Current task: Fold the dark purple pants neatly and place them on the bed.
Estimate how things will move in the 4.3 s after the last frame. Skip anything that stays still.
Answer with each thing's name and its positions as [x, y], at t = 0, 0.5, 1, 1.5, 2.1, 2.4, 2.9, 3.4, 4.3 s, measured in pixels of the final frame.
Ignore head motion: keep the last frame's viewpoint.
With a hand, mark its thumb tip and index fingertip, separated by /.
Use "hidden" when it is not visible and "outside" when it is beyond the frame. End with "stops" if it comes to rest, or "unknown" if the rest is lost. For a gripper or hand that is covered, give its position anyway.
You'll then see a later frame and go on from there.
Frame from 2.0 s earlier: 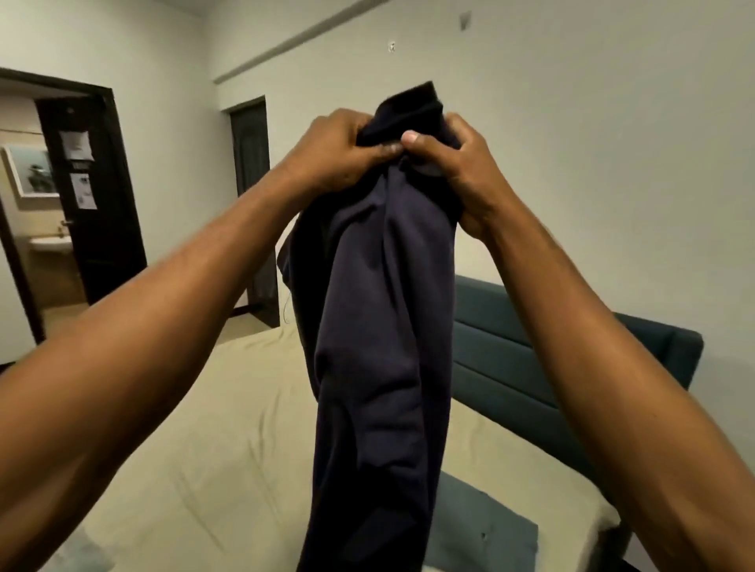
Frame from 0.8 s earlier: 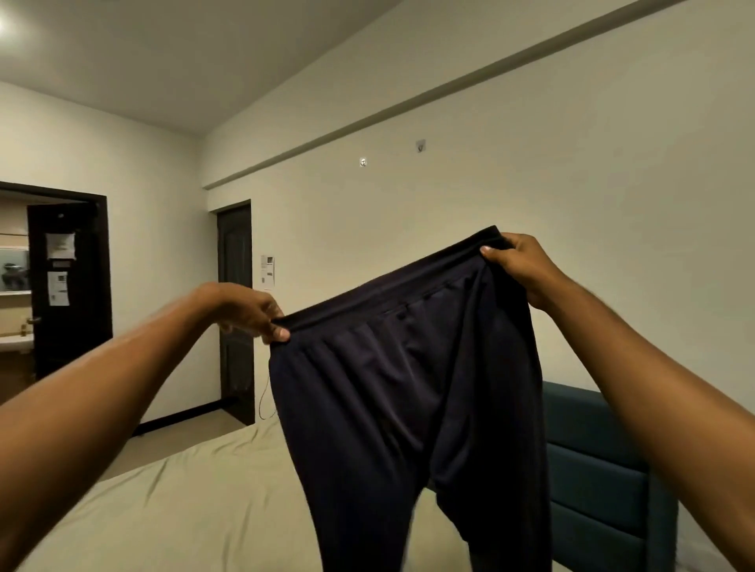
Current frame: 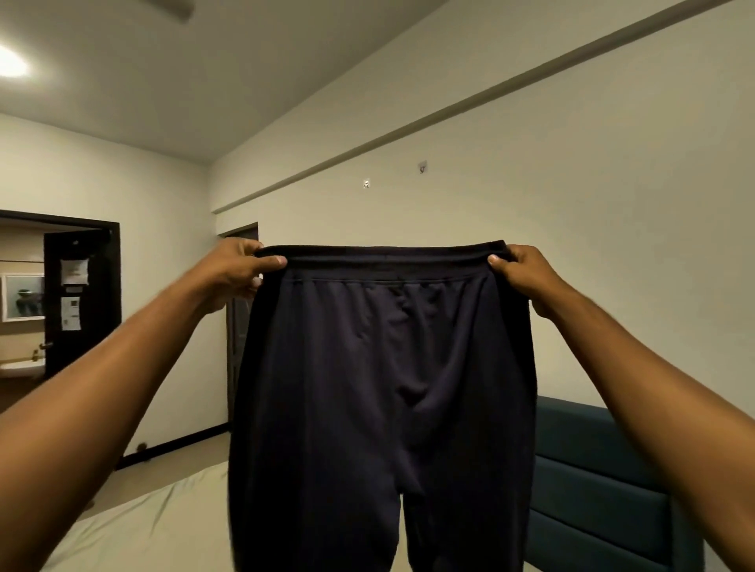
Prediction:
dark purple pants: [387, 419] [376, 410] [378, 450] [381, 457] [374, 451] [381, 435] [383, 415] [347, 417] [268, 428]
left hand: [287, 261]/[283, 266] [239, 242]/[222, 236] [268, 301]/[256, 312] [358, 271]/[362, 280] [325, 248]/[320, 234] [353, 278]/[363, 298] [380, 211]/[345, 208] [339, 212]/[331, 214] [255, 278]/[250, 261]
right hand: [489, 256]/[480, 254] [498, 229]/[512, 232] [455, 286]/[467, 295] [368, 258]/[372, 275] [388, 252]/[379, 244] [405, 231]/[393, 218] [453, 210]/[450, 204] [414, 208]/[400, 199] [325, 277]/[324, 269]

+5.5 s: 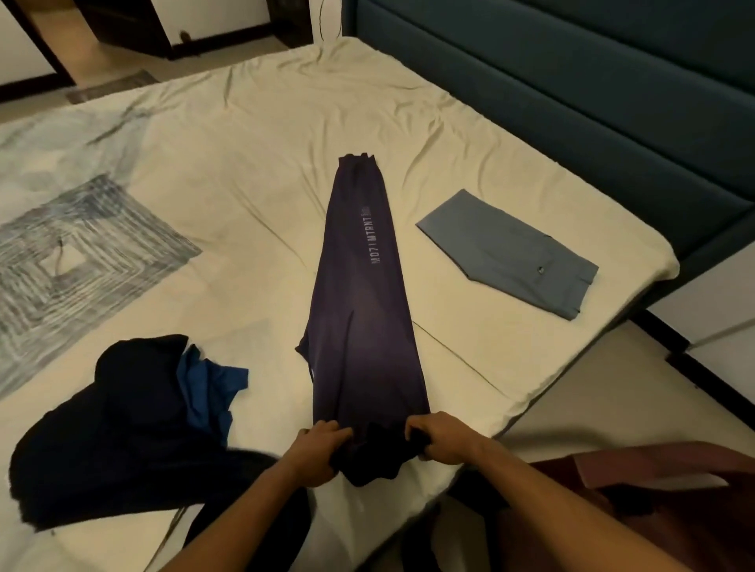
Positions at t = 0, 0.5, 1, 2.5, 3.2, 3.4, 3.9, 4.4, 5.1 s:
dark purple pants: [363, 324] [365, 332] [363, 310] [365, 325] [362, 309] [363, 301] [360, 277] [361, 259] [358, 270]
left hand: [335, 462]/[351, 435] [355, 474]/[361, 460] [339, 399]/[346, 424] [358, 315]/[359, 299] [363, 267]/[361, 249] [359, 245]/[350, 231] [360, 207]/[352, 195] [378, 186]/[371, 172] [344, 194]/[332, 182]
right hand: [424, 455]/[411, 440] [429, 468]/[410, 458] [404, 410]/[404, 404] [399, 283]/[404, 287] [367, 269]/[367, 254] [377, 251]/[382, 237] [383, 244]/[386, 227] stops

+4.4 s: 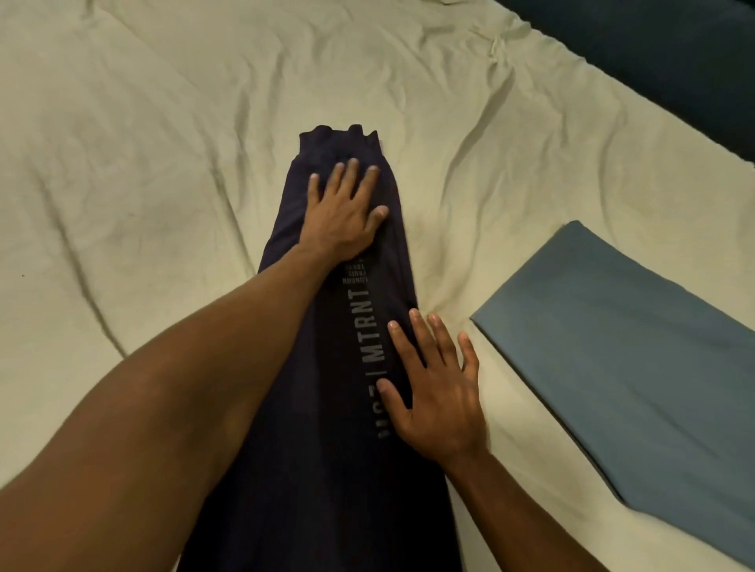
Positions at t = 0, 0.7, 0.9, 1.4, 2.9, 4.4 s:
dark purple pants: [336, 395] [327, 429] [324, 517] outside outside hidden
left hand: [384, 206]/[369, 170] [298, 230]/[273, 194] [335, 402]/[320, 338] outside outside unknown
right hand: [385, 376]/[399, 322] [386, 374]/[405, 320] [384, 377]/[404, 316] outside/[438, 525] outside unknown

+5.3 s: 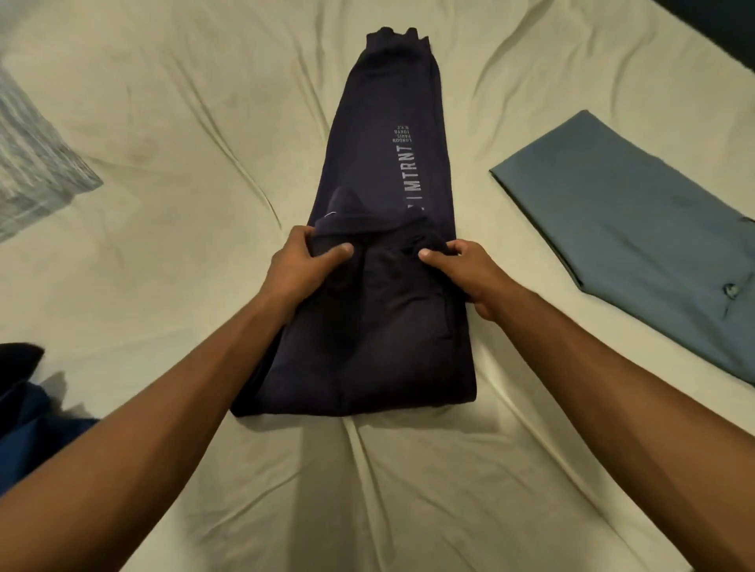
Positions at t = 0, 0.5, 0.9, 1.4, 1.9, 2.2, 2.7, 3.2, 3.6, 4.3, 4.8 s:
dark purple pants: [377, 265] [380, 250] [379, 240] [379, 240] [370, 322] [363, 363] [361, 366] [354, 386] [355, 394] [355, 387] [353, 411]
left hand: [346, 242]/[324, 239] [338, 217]/[308, 208] [337, 206]/[318, 197] [311, 318]/[278, 302] [262, 414]/[252, 428] [262, 472]/[250, 468] [252, 471]/[254, 464] [231, 529]/[225, 552] outside outside outside
right hand: [420, 250]/[426, 254] [419, 229]/[432, 236] [431, 215]/[442, 221] [423, 314]/[445, 315] [433, 406]/[439, 399] [418, 466]/[429, 443] [425, 492]/[429, 453] outside/[414, 540] outside outside outside

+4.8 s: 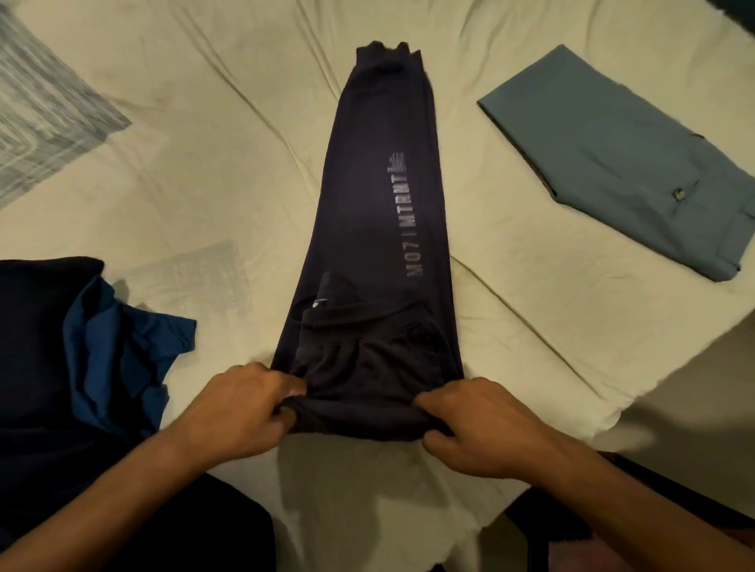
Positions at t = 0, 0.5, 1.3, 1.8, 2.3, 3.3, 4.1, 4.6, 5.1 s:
dark purple pants: [375, 271] [381, 192] [379, 192] [378, 192] [376, 216] [373, 244] [371, 241] [375, 246] [379, 192]
left hand: [283, 414]/[294, 416] [313, 112]/[321, 125] [300, 162]/[304, 189] [311, 195]/[305, 213] [300, 241]/[298, 260] [281, 270]/[272, 261] [361, 348]/[366, 285] [328, 315]/[331, 299] [353, 120]/[333, 117]
right hand: [429, 433]/[442, 432] [438, 119]/[438, 136] [443, 158]/[448, 178] [424, 199]/[437, 191] [437, 241]/[437, 248] [461, 279]/[472, 274] [381, 355]/[377, 299] [406, 322]/[415, 313] [423, 121]/[430, 136]

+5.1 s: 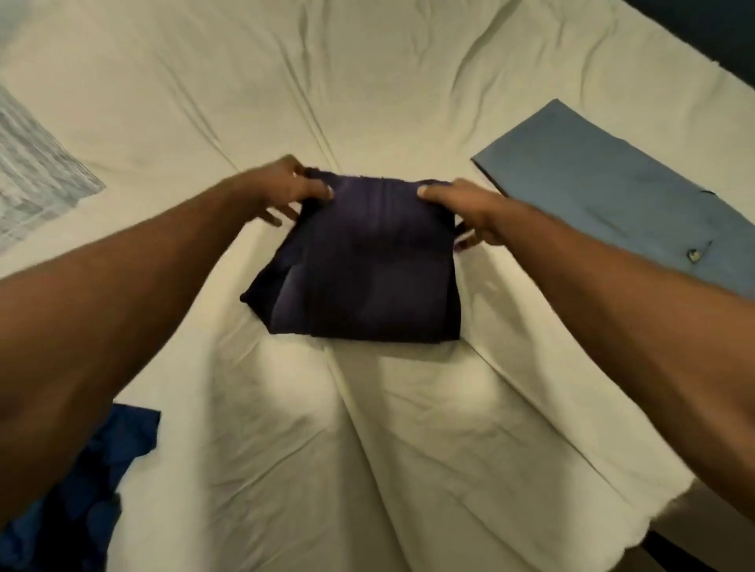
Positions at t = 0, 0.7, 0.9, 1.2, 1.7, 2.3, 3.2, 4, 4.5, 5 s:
dark purple pants: [368, 262] [373, 271] [372, 272] [367, 274] [342, 331] [324, 398] [368, 406] [420, 399] [338, 412] [301, 406]
left hand: [337, 190]/[317, 183] [321, 246]/[304, 258] [297, 269]/[251, 262] [326, 317]/[293, 337] [315, 346]/[303, 336] [422, 428]/[398, 396] [346, 383]/[321, 389] [446, 399]/[432, 389] [173, 346]/[170, 357] [33, 397]/[18, 386]
right hand: [414, 190]/[422, 202] [422, 263]/[444, 259] [419, 278]/[450, 275] [417, 282]/[441, 288] [365, 370]/[366, 386] [443, 367]/[403, 381] [436, 395]/[463, 360] [602, 432]/[609, 425] [585, 443]/[657, 432] [242, 438]/[273, 396]

